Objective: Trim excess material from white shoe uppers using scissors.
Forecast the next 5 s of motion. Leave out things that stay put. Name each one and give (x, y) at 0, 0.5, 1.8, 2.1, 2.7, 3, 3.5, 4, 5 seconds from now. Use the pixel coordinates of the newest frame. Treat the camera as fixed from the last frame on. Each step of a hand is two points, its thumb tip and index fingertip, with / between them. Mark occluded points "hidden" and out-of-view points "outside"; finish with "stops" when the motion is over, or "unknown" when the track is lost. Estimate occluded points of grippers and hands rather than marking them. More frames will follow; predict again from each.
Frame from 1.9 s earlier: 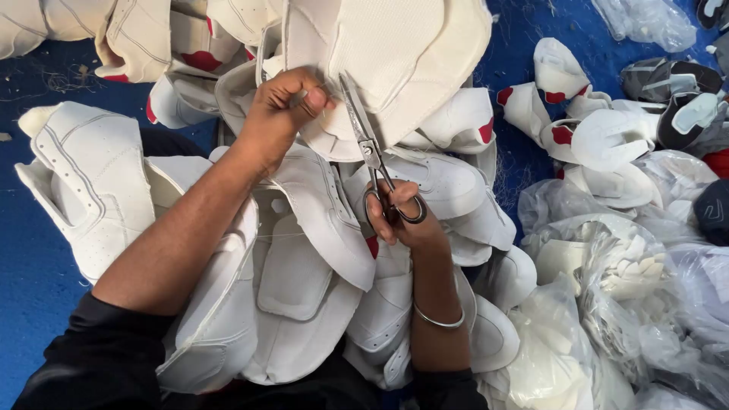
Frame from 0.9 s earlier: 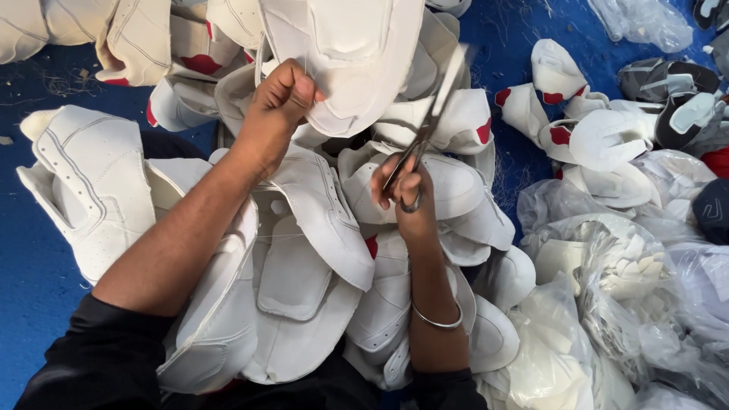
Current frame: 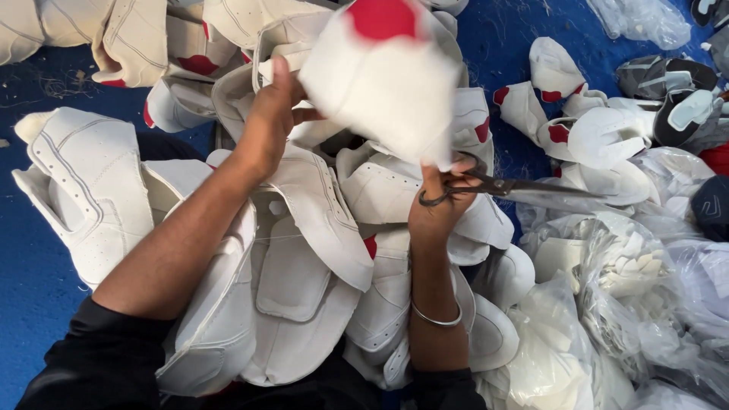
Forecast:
metal scissors: (496, 186) (494, 164) (555, 174) (451, 145) (354, 152) (360, 136) (376, 135) (388, 126) (486, 99)
white shoe upper with red heel: (382, 80) (379, 112) (532, 196) stops
white shoe upper with red heel: (294, 40) (294, 40) (294, 40) (341, 62) (275, 24) (281, 23) (379, 48) (311, 33) (404, 139)
left hand: (279, 63)/(328, 73) (301, 95)/(307, 90) (289, 71)/(265, 39) (304, 99)/(292, 73) (251, 42)/(247, 15) (247, 47)/(245, 15) (276, 71)/(281, 39) (230, 37)/(254, 5) (320, 97)/(327, 86)
right hand: (426, 166)/(455, 169) (461, 155)/(448, 148) (508, 155)/(497, 157) (440, 166)/(416, 173) (368, 196)/(352, 201) (338, 191)/(379, 172) (361, 172)/(385, 182) (356, 172)/(399, 169) (422, 171)/(424, 150)

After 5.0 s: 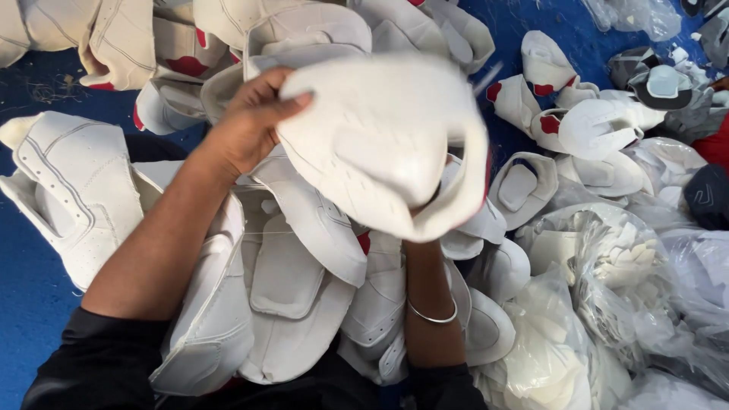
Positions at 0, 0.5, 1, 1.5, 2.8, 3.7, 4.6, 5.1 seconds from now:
metal scissors: (476, 93) (450, 128) (405, 141) (402, 154) (477, 144) (448, 133) (361, 137) (363, 132)
white shoe upper with red heel: (387, 139) (402, 189) (383, 216) (364, 259) (395, 183) (325, 78) (283, 54) (291, 59)
left hand: (307, 97)/(314, 86) (326, 142)/(338, 165) (329, 161)/(321, 209) (308, 171)/(296, 218) (339, 153)/(335, 137) (323, 105)/(314, 79) (303, 82)/(298, 61) (313, 91)/(309, 69)
right hand: (414, 168)/(416, 147) (394, 185)/(394, 159) (376, 209)/(373, 175) (340, 218)/(342, 189) (415, 149)/(394, 149) (395, 153)/(400, 143) (349, 173)/(381, 187) (351, 168)/(384, 183)

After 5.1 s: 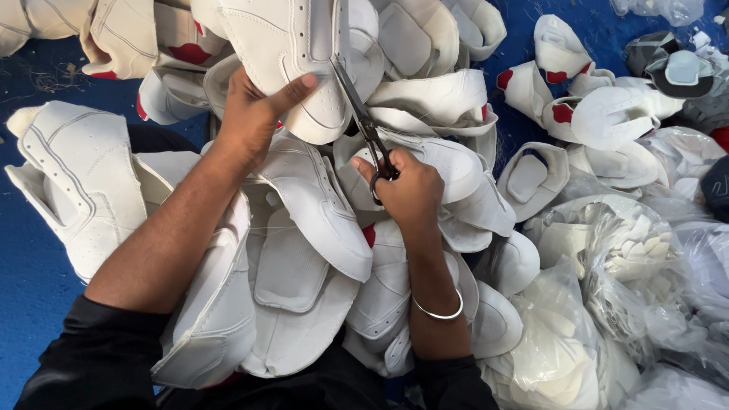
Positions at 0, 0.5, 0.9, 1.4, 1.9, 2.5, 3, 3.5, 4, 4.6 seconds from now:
left hand: (313, 84)/(309, 61) (302, 74)/(296, 52) (311, 84)/(307, 64) (304, 77)/(298, 53) (306, 82)/(301, 56) (307, 82)/(302, 58) (297, 71)/(294, 44) (307, 83)/(302, 54) (289, 74)/(288, 43) (270, 77)/(278, 56)
right hand: (353, 163)/(387, 178) (352, 165)/(392, 180) (346, 171)/(384, 180) (354, 167)/(393, 177) (353, 166)/(390, 177) (349, 168)/(390, 179) (353, 164)/(394, 177) (353, 166)/(392, 176) (355, 164)/(397, 174) (359, 170)/(403, 171)

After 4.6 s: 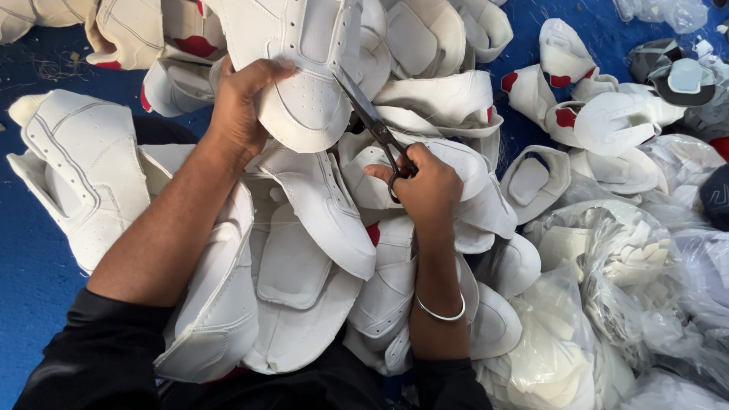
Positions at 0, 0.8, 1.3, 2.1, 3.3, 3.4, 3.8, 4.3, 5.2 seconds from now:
metal scissors: (377, 126) (379, 130) (377, 129) (381, 127) (393, 124) (378, 129) (423, 121) (409, 122) (392, 121)
white shoe upper with red heel: (298, 55) (299, 59) (299, 57) (302, 54) (305, 59) (307, 59) (335, 66) (335, 67) (323, 58)
left hand: (282, 73)/(290, 53) (293, 81)/(299, 48) (290, 75)/(295, 44) (293, 77)/(298, 45) (295, 82)/(295, 47) (299, 83)/(298, 50) (329, 126)/(330, 73) (328, 107)/(332, 71) (339, 114)/(341, 87)
right hand: (366, 170)/(409, 172) (369, 168)/(410, 173) (363, 166)/(407, 176) (364, 165)/(405, 173) (374, 156)/(411, 173) (363, 166)/(403, 177) (391, 157)/(398, 162) (392, 172)/(390, 179) (379, 171)/(381, 182)

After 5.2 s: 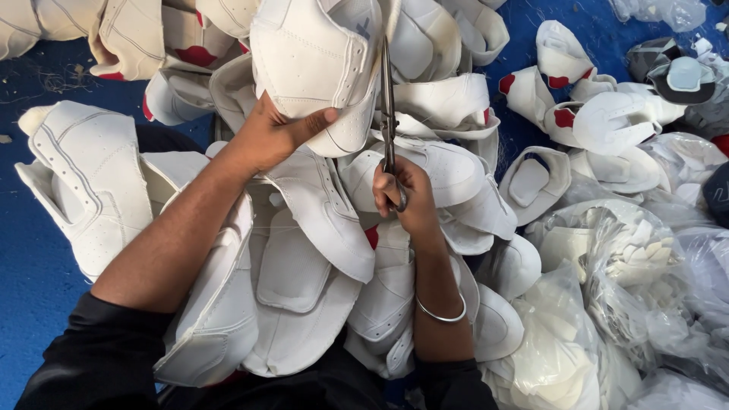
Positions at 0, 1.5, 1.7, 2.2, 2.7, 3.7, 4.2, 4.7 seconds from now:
metal scissors: (388, 123) (425, 139) (461, 150) (488, 146) (471, 161) (454, 134) (353, 154) (359, 146)
white shoe upper with red heel: (319, 63) (315, 59) (419, 98) (404, 102) (400, 96) (383, 81) (316, 49) (339, 57)
left hand: (335, 117)/(337, 91) (335, 118)/(332, 87) (352, 197)/(393, 157) (344, 118)/(344, 89) (358, 158)/(341, 128) (337, 118)/(336, 118) (298, 81)/(299, 83) (310, 87)/(310, 91)
right hand: (377, 174)/(380, 184) (386, 198)/(383, 157) (373, 188)/(416, 127) (416, 170)/(424, 165) (390, 168)/(423, 127) (389, 161)/(390, 145) (366, 215)/(357, 206) (378, 180)/(364, 208)

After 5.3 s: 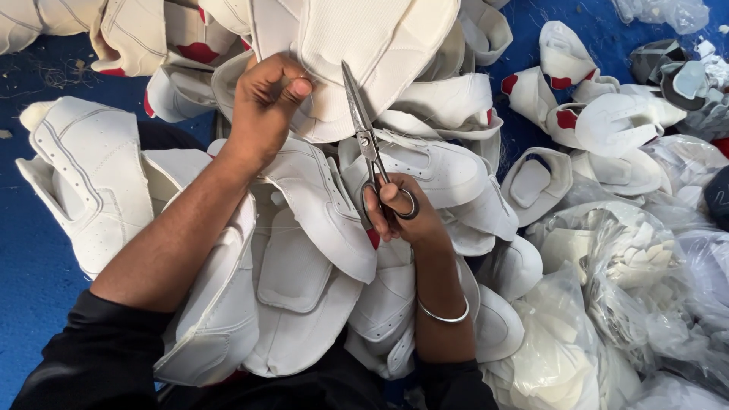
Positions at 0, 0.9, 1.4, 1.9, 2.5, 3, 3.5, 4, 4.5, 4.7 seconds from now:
metal scissors: (367, 142) (363, 149) (365, 147) (420, 135) (489, 164) (491, 202) (481, 141) (499, 158) (499, 167) (506, 171)
white shoe upper with red heel: (351, 51) (371, 61) (374, 63) (362, 58) (400, 110) (362, 125) (359, 121) (368, 113) (377, 100) (386, 104)
left hand: (313, 83)/(308, 89) (324, 95)/(321, 101) (324, 94)/(319, 101) (315, 83)/(311, 90) (339, 112)/(349, 99) (286, 59)/(341, 70) (318, 92)/(335, 74) (317, 101)/(331, 67) (329, 100)/(334, 76) (335, 107)/(337, 86)
right hand: (393, 188)/(373, 208) (405, 191)/(372, 214) (401, 195)/(377, 213) (415, 195)/(390, 184) (418, 167)/(443, 147) (419, 171)/(452, 169) (460, 151)/(439, 151) (428, 183)/(430, 160) (415, 168)/(441, 134) (415, 166)/(450, 141)

